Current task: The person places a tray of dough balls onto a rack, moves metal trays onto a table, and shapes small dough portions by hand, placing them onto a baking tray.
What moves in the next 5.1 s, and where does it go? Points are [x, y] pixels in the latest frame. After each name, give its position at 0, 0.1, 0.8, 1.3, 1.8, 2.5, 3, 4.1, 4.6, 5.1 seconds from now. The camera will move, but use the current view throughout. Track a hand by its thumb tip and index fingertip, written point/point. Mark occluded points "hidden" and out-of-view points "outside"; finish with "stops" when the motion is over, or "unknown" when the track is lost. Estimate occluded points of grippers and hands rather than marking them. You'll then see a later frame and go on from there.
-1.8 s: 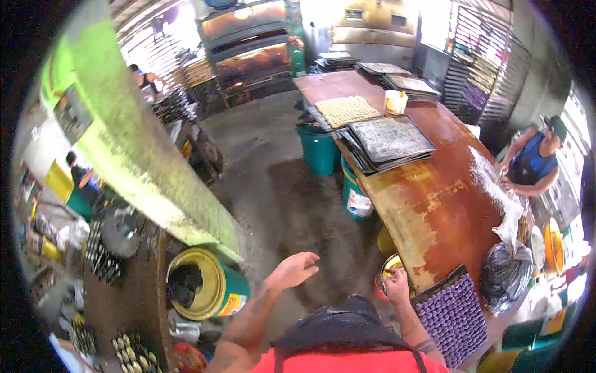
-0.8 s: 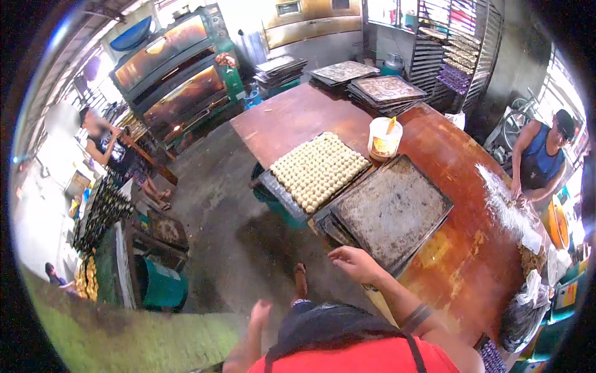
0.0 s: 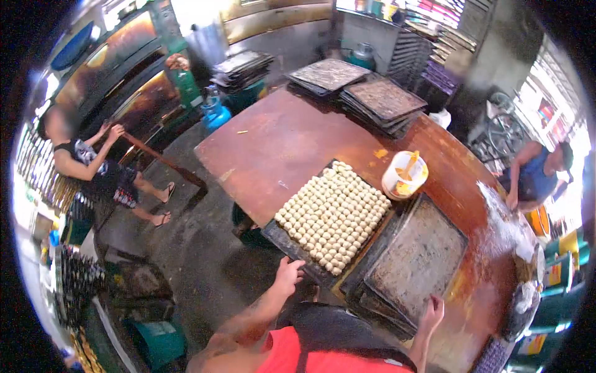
left hand: [301, 261]/[288, 255] [297, 261]/[287, 253] [408, 263]/[396, 246] [405, 264]/[390, 251] [403, 275]/[382, 257] [398, 287]/[383, 265] [410, 282]/[404, 261] [416, 277]/[404, 263] [419, 276]/[406, 261] [426, 277]/[410, 265]
right hand: [431, 299]/[433, 296] [435, 292]/[437, 289] [453, 291]/[454, 290] [454, 295]/[453, 295] [448, 295]/[447, 294] [443, 302]/[445, 295] [446, 300]/[455, 295] [453, 293]/[465, 287] [460, 291]/[469, 282] [458, 290]/[464, 278]

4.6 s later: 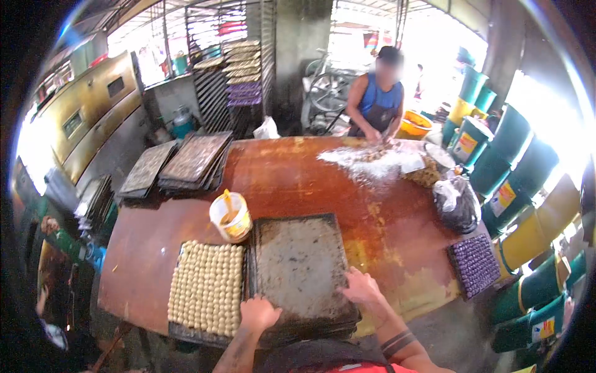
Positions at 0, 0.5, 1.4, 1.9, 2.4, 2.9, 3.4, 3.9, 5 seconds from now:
left hand: [280, 312]/[263, 306] [286, 309]/[268, 309] [290, 311]/[273, 312] [287, 310]/[271, 309] [284, 313]/[269, 313] [281, 318]/[268, 316] [284, 310]/[269, 310] [295, 298]/[279, 297] [308, 291]/[283, 283]
right hand: [340, 291]/[348, 274] [336, 293]/[340, 274] [337, 291]/[344, 283] [334, 290]/[341, 282] [328, 294]/[338, 287] [327, 299]/[337, 291] [330, 292]/[338, 282] [347, 233]/[349, 228] [345, 175]/[350, 174]

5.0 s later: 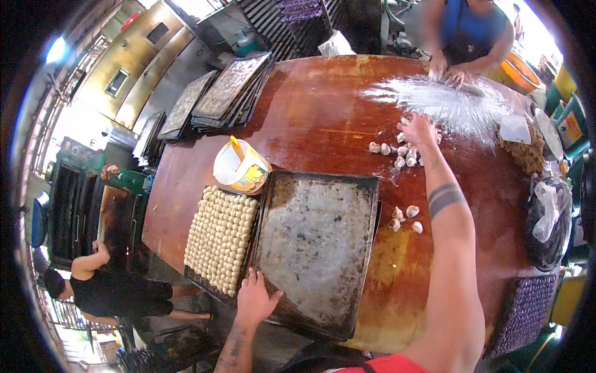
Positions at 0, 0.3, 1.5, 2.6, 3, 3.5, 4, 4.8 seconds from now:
small pale dough ball: hidden hidden hidden [214, 343] [204, 363] [194, 342] [206, 356] [248, 334]
left hand: [280, 293]/[256, 273] [281, 296]/[258, 274] [213, 276]/[211, 275] [211, 346]/[215, 337] [202, 357]/[205, 351] [196, 338]/[206, 325] [206, 353]/[214, 343] [239, 336]/[242, 320]
right hand: [395, 123]/[407, 121] [373, 151]/[381, 137] [307, 333]/[313, 324] [227, 346]/[224, 335] [210, 362]/[211, 353] [206, 351]/[200, 345] [207, 359]/[196, 348] [250, 338]/[260, 327]

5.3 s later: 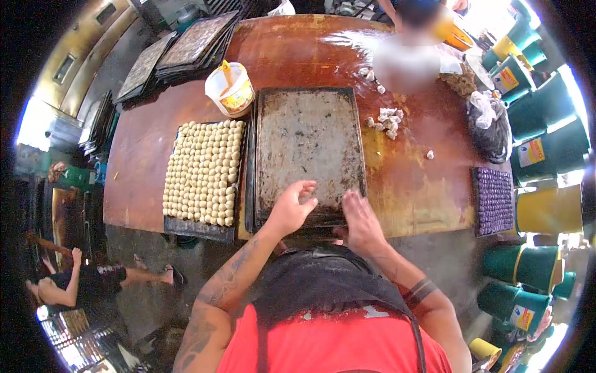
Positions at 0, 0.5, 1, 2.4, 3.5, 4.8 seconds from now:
small pale dough ball: [338, 190] [349, 204] stops
small pale dough ball: hidden hidden [279, 173] [308, 175] [344, 181] [344, 181]
floured brown filling piece: [429, 155] [430, 163] [294, 170] hidden hidden hidden
left hand: [314, 203]/[311, 185] [234, 193]/[230, 191] [274, 167]/[275, 158] [304, 171]/[315, 164] [270, 203]/[268, 201] [298, 163]/[298, 151]
right hand: [344, 220]/[348, 197] [427, 165]/[431, 157] [296, 184]/[296, 169] [295, 178]/[302, 161] [374, 130]/[373, 118] [305, 163]/[308, 149]

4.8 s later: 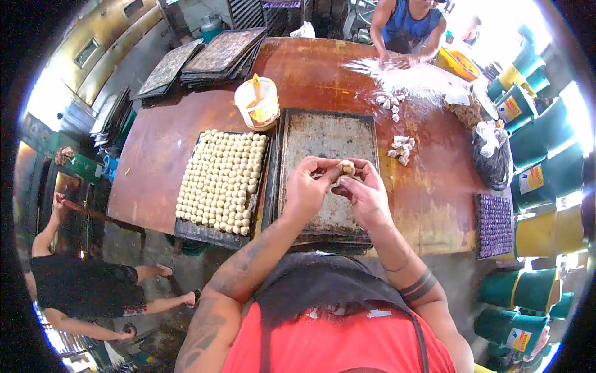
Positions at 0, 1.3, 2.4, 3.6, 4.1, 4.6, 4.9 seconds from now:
small pale dough ball: [345, 171] [364, 187] hidden [365, 192] stops
small pale dough ball: hidden hidden [291, 180] [306, 177] [360, 174] [367, 170] [365, 175]
left hand: [338, 173]/[338, 163] [340, 191]/[327, 167] [283, 180]/[281, 173] [291, 179]/[294, 170] [364, 167]/[361, 163] [363, 179]/[351, 159] [335, 195]/[333, 188]
right hand: [345, 174]/[346, 163] [370, 184]/[372, 176] [299, 182]/[299, 171] [287, 192]/[283, 170] [352, 170]/[359, 162] [379, 167]/[379, 159] [377, 176]/[377, 163]

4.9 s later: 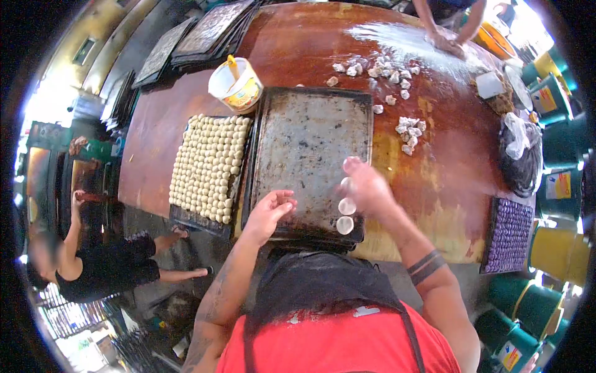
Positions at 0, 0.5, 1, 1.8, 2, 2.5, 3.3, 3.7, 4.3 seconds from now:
small pale dough ball: [351, 165] [351, 165] [351, 165] [351, 165] [351, 165] [351, 165] [351, 165] [332, 165] [321, 191]
small pale dough ball: hidden hidden [239, 171] [253, 161] [252, 161] [299, 179] [349, 145] stops
left hand: [289, 204]/[290, 193] [219, 183]/[220, 179] [218, 179]/[221, 169] [215, 182]/[215, 168] [223, 175]/[231, 162] [279, 187]/[285, 174] [258, 210]/[261, 199] [272, 194]/[276, 185] [295, 189]/[314, 186]
right hand: [352, 176]/[355, 159] [402, 166]/[404, 161] [223, 185]/[219, 173] [218, 175]/[220, 166] [226, 191]/[221, 177] [275, 199]/[280, 179] [340, 157]/[343, 141] [318, 167]/[326, 163] [293, 199]/[295, 182]

